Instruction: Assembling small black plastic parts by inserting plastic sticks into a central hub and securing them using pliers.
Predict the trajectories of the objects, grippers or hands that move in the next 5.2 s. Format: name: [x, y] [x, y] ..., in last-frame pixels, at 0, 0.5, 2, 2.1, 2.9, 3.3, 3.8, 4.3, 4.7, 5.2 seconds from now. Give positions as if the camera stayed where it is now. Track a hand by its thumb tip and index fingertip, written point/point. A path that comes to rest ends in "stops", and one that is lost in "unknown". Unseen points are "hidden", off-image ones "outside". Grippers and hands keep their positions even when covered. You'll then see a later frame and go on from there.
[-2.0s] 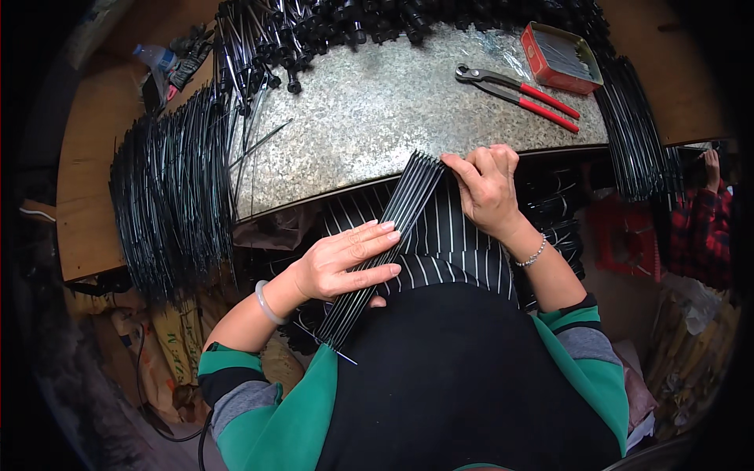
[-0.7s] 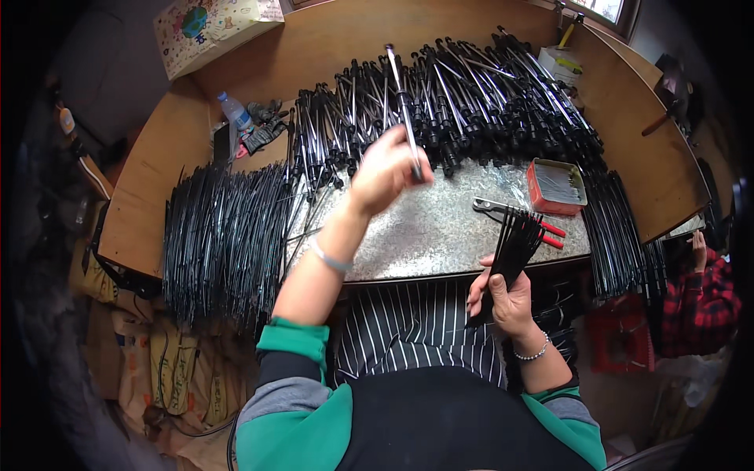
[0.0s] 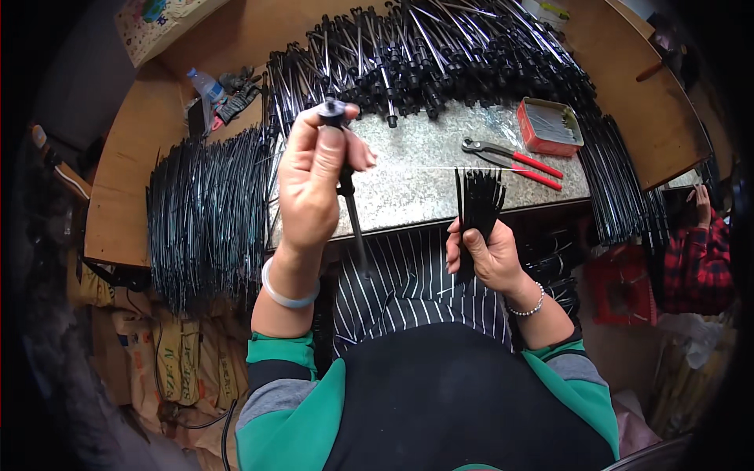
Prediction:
bundle of black umbrella ribs: [478, 214] [460, 221] [450, 194] [449, 194] [443, 198] [442, 204] [435, 200] [439, 209] [440, 212] [441, 216]
metal umbrella shaft with black hubs: [349, 194] [402, 222] [421, 211] [422, 211] [431, 208] [431, 211] [431, 207] [431, 212] [434, 215] [436, 218]
left hand: [332, 132]/[348, 110] [384, 163]/[389, 120] [414, 156]/[403, 121] [415, 156]/[405, 121] [409, 146]/[435, 137] [420, 158]/[420, 135] [406, 144]/[437, 136] [426, 164]/[421, 137] [427, 168]/[424, 141] [418, 179]/[429, 146]
right hand: [468, 234]/[450, 230] [443, 242]/[429, 238] [439, 212]/[424, 213] [438, 211]/[422, 211] [440, 211]/[426, 185] [441, 207]/[439, 192] [437, 197]/[436, 190] [444, 198]/[453, 178] [445, 202]/[450, 185] [447, 205]/[449, 193]

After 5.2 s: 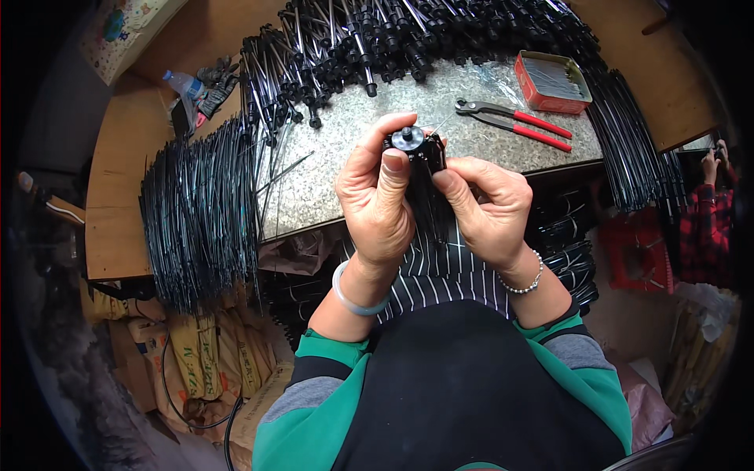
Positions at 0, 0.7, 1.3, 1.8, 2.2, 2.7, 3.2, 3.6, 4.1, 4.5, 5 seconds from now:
bundle of black umbrella ribs: [428, 194] [428, 196] [394, 206] [357, 212] [357, 192] [359, 179] [366, 200] [370, 200] [368, 201] [373, 199] [380, 187]
metal umbrella shaft with black hubs: [422, 197] [426, 198] [390, 200] [353, 207] [354, 187] [358, 173] [366, 194] [370, 193] [368, 194] [373, 192] [379, 180]
red-handled pliers: [514, 122] [514, 122] [514, 122] [505, 120] [504, 114] [446, 166] [462, 192] [465, 192] [457, 219] [461, 199] [470, 189]
left hand: [391, 156]/[405, 113] [377, 158]/[411, 124] [442, 183]/[429, 150] [376, 163]/[381, 146] [381, 150]/[380, 137] [384, 148]/[382, 138] [400, 170]/[400, 151] [403, 174]/[406, 160] [402, 179]/[404, 164] [406, 172]/[409, 157] [406, 164]/[410, 146]
right hand: [435, 179]/[438, 165] [439, 175]/[433, 172] [423, 250]/[435, 174] [519, 137]/[531, 130] [525, 160]/[532, 143] [508, 196]/[514, 176] [504, 241]/[491, 194] [502, 249]/[493, 209] [497, 274]/[479, 219] [502, 239]/[480, 195] [520, 219]/[518, 188]

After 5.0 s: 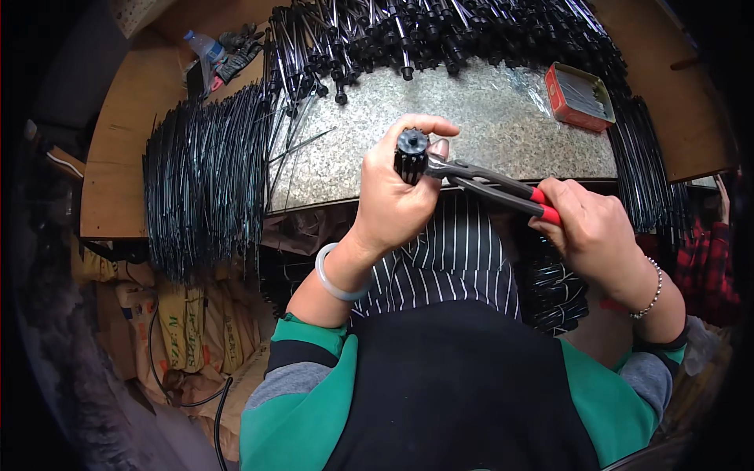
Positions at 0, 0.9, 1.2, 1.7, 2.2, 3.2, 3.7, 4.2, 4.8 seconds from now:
bundle of black umbrella ribs: [412, 172] [503, 115] [444, 113] [472, 119] [472, 117] [489, 126] [483, 117] [500, 117] [490, 111]
metal umbrella shaft with black hubs: [412, 165] [534, 64] [405, 41] [479, 16] [480, 13] [476, 44] [474, 19] [484, 24] [474, 18]
red-handled pliers: [495, 188] [576, 143] stops
left hand: [442, 153]/[450, 135] [470, 178]/[464, 168] [480, 99]/[441, 30] [488, 52]/outside [512, 34]/outside [501, 93]/[486, 21] [497, 55]/[477, 3] [508, 61]/[490, 12] [503, 56]/[481, 9]
right hand: [541, 225]/[544, 194] [480, 112]/[456, 92] [430, 156]/[468, 57] [497, 103]/[520, 38] [483, 90]/[496, 60] [499, 128]/[504, 107] [494, 98]/[502, 88] [522, 107]/[515, 96] [491, 91]/[494, 70]

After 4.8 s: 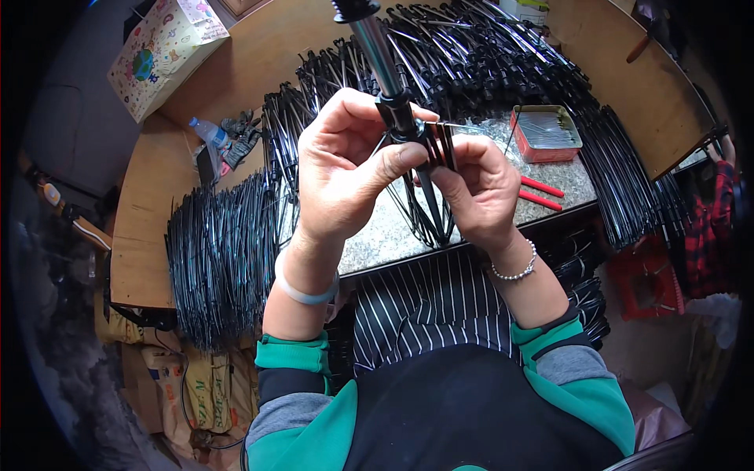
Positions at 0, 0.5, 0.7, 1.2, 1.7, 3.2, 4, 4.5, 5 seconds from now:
bundle of black umbrella ribs: [426, 194] [427, 199] [424, 200] [420, 202] [419, 203] [443, 205] [454, 206] [452, 210] [455, 201]
metal umbrella shaft with black hubs: [401, 118] [402, 122] [395, 133] [402, 121] [405, 118] [429, 127] [445, 129] [446, 133] [440, 125]
left hand: [418, 154]/[396, 118] [425, 162]/[394, 125] [424, 171]/[389, 135] [422, 156]/[384, 129] [429, 154]/[392, 127] [440, 174]/[439, 109] [462, 178]/[457, 123] [467, 173]/[462, 138] [453, 156]/[449, 92]
right hand: [433, 171]/[434, 152] [438, 169]/[442, 152] [435, 176]/[443, 153] [436, 170]/[437, 133] [437, 170]/[441, 132] [460, 172]/[428, 152] [447, 218]/[444, 191] [447, 212]/[455, 188] [443, 210]/[459, 184]

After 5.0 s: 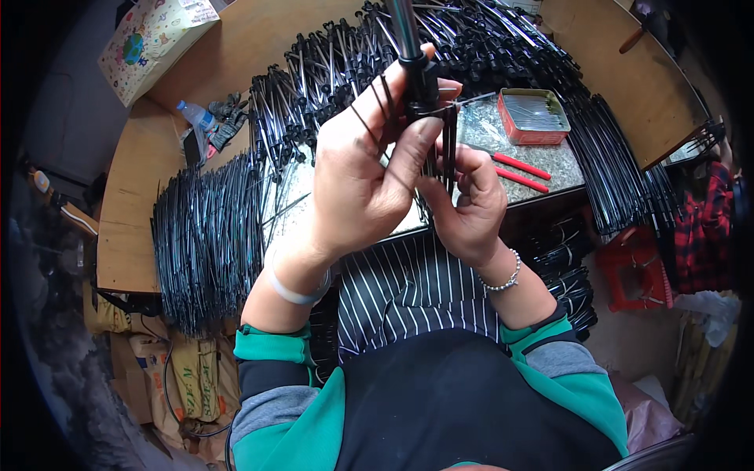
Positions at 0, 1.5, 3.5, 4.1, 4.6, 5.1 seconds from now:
bundle of black umbrella ribs: [436, 171] [405, 177] [404, 293] [370, 265] [377, 258] [380, 262]
metal umbrella shaft with black hubs: [422, 94] [367, 117] [412, 284] [355, 236] [370, 227] [373, 230]
red-handled pliers: [507, 168] [507, 168] [507, 168] [475, 165] [440, 261] [431, 268]
left hand: [433, 122]/[430, 60] [410, 143]/[367, 76] [435, 287]/[428, 251] [394, 243]/[402, 221] [408, 248]/[402, 218] [411, 253]/[403, 220]
right hand: [425, 182]/[442, 157] [428, 200]/[412, 182] [414, 288]/[420, 286] [507, 200]/[514, 200] [493, 299]/[499, 283] [485, 309]/[492, 291]

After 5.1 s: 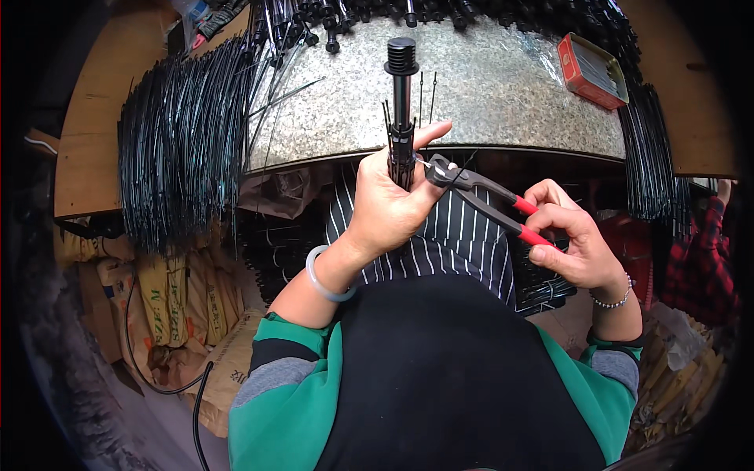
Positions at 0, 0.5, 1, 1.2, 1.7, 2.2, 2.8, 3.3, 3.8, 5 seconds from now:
bundle of black umbrella ribs: [403, 177] [400, 186] [396, 188] [389, 183] [393, 180] [403, 180] [404, 183] [548, 212] [649, 150] hidden
metal umbrella shaft with black hubs: [402, 135] [399, 148] [386, 147] [379, 140] [384, 141] [398, 141] [369, 127] [554, 229] [649, 150] hidden
red-handled pliers: [490, 200] [487, 226] [479, 231] [478, 211] [476, 211] [480, 202] [531, 98] [548, 103] stops
few thin black umbrella ribs: [280, 99] [280, 99] [280, 99] [280, 99] [280, 99] [280, 99] [280, 99] [272, 101] [263, 104] [236, 14]
left hand: [446, 173]/[442, 130] [440, 170]/[445, 140] [436, 171]/[448, 140] [431, 162]/[437, 131] [438, 162]/[444, 132] [441, 169]/[463, 146] [427, 122]/[449, 72] [536, 339]/[588, 319] [299, 120]/[281, 104] [256, 18]/[265, 19]
right hand: [530, 264]/[533, 243] [526, 274]/[527, 257] [510, 301]/[496, 258] [517, 268]/[507, 241] [497, 273]/[491, 209] [507, 237]/[495, 205] [552, 128]/[561, 108] [567, 175]/[497, 157] [658, 153]/[667, 131] [338, 64]/[339, 50]

